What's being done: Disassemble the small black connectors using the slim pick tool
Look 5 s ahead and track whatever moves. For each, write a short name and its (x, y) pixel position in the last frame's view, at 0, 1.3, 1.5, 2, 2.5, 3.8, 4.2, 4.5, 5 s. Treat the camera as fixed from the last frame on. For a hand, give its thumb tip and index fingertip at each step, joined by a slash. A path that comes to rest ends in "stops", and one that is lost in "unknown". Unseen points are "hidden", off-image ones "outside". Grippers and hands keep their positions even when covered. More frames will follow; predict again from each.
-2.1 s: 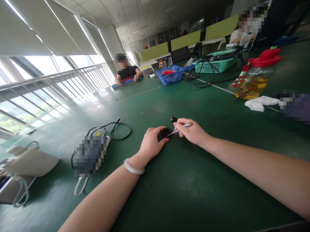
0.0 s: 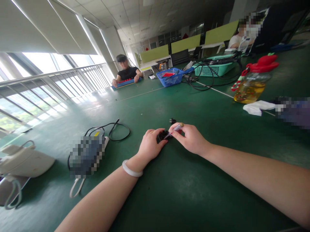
slim silver pick tool: (174, 130) (176, 131) (182, 125) (185, 118) (183, 119) (180, 126) stops
black connector cover shell: (161, 135) (161, 134) (161, 128) (156, 131) hidden hidden hidden hidden hidden
black connector base: (166, 135) (166, 135) (166, 137) (166, 137) (166, 137) (166, 137) (166, 137) (166, 137) (170, 142)
small black connector insert: (172, 121) (172, 121) (172, 121) (173, 122) (171, 122) (161, 135) (160, 131) (165, 134) (167, 136)
left hand: (169, 146)/(169, 135) (169, 142)/(169, 134) (164, 138)/(166, 129) (156, 139)/(160, 131) (157, 141)/(164, 133) (164, 141)/(168, 136) (163, 136)/(165, 130) (169, 140)/(171, 135) (170, 142)/(171, 137)
right hand: (175, 136)/(174, 138) (176, 137)/(174, 138) (182, 132)/(178, 130) (187, 121)/(184, 122) (186, 123)/(182, 124) (184, 126)/(182, 131) stops

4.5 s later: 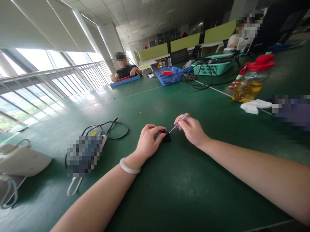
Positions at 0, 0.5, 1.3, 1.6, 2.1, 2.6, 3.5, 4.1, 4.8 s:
slim silver pick tool: (179, 124) (179, 123) (179, 123) (179, 123) (178, 123) (179, 122) (180, 120) (184, 125) (179, 139)
black connector cover shell: hidden hidden hidden (154, 130) (163, 127) (164, 135) (165, 135) (163, 136) (162, 136)
left hand: (167, 137)/(169, 133) (169, 140)/(170, 135) (170, 140)/(170, 136) (157, 137)/(159, 129) (166, 137)/(167, 127) (172, 145)/(175, 132) (174, 145)/(176, 135) (171, 146)/(169, 137) (171, 145)/(170, 138)
right hand: (183, 124)/(180, 129) (182, 124)/(180, 130) (183, 123)/(180, 129) (182, 124)/(180, 129) (182, 124)/(180, 128) (182, 123)/(180, 128) (183, 123)/(181, 126) (183, 129)/(182, 135) (180, 146)/(179, 149)

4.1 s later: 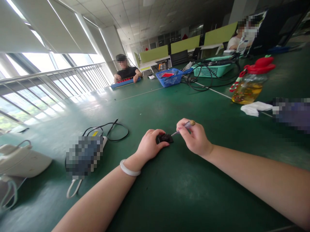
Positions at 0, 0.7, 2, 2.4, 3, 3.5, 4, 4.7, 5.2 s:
slim silver pick tool: (184, 128) (178, 142) (179, 145) (178, 148) (178, 152) (181, 144) stops
right hand: (183, 132)/(182, 138) (180, 148)/(179, 152) (173, 148)/(175, 152) (171, 151)/(177, 156) (169, 157)/(178, 159) (173, 146)/(180, 154) stops

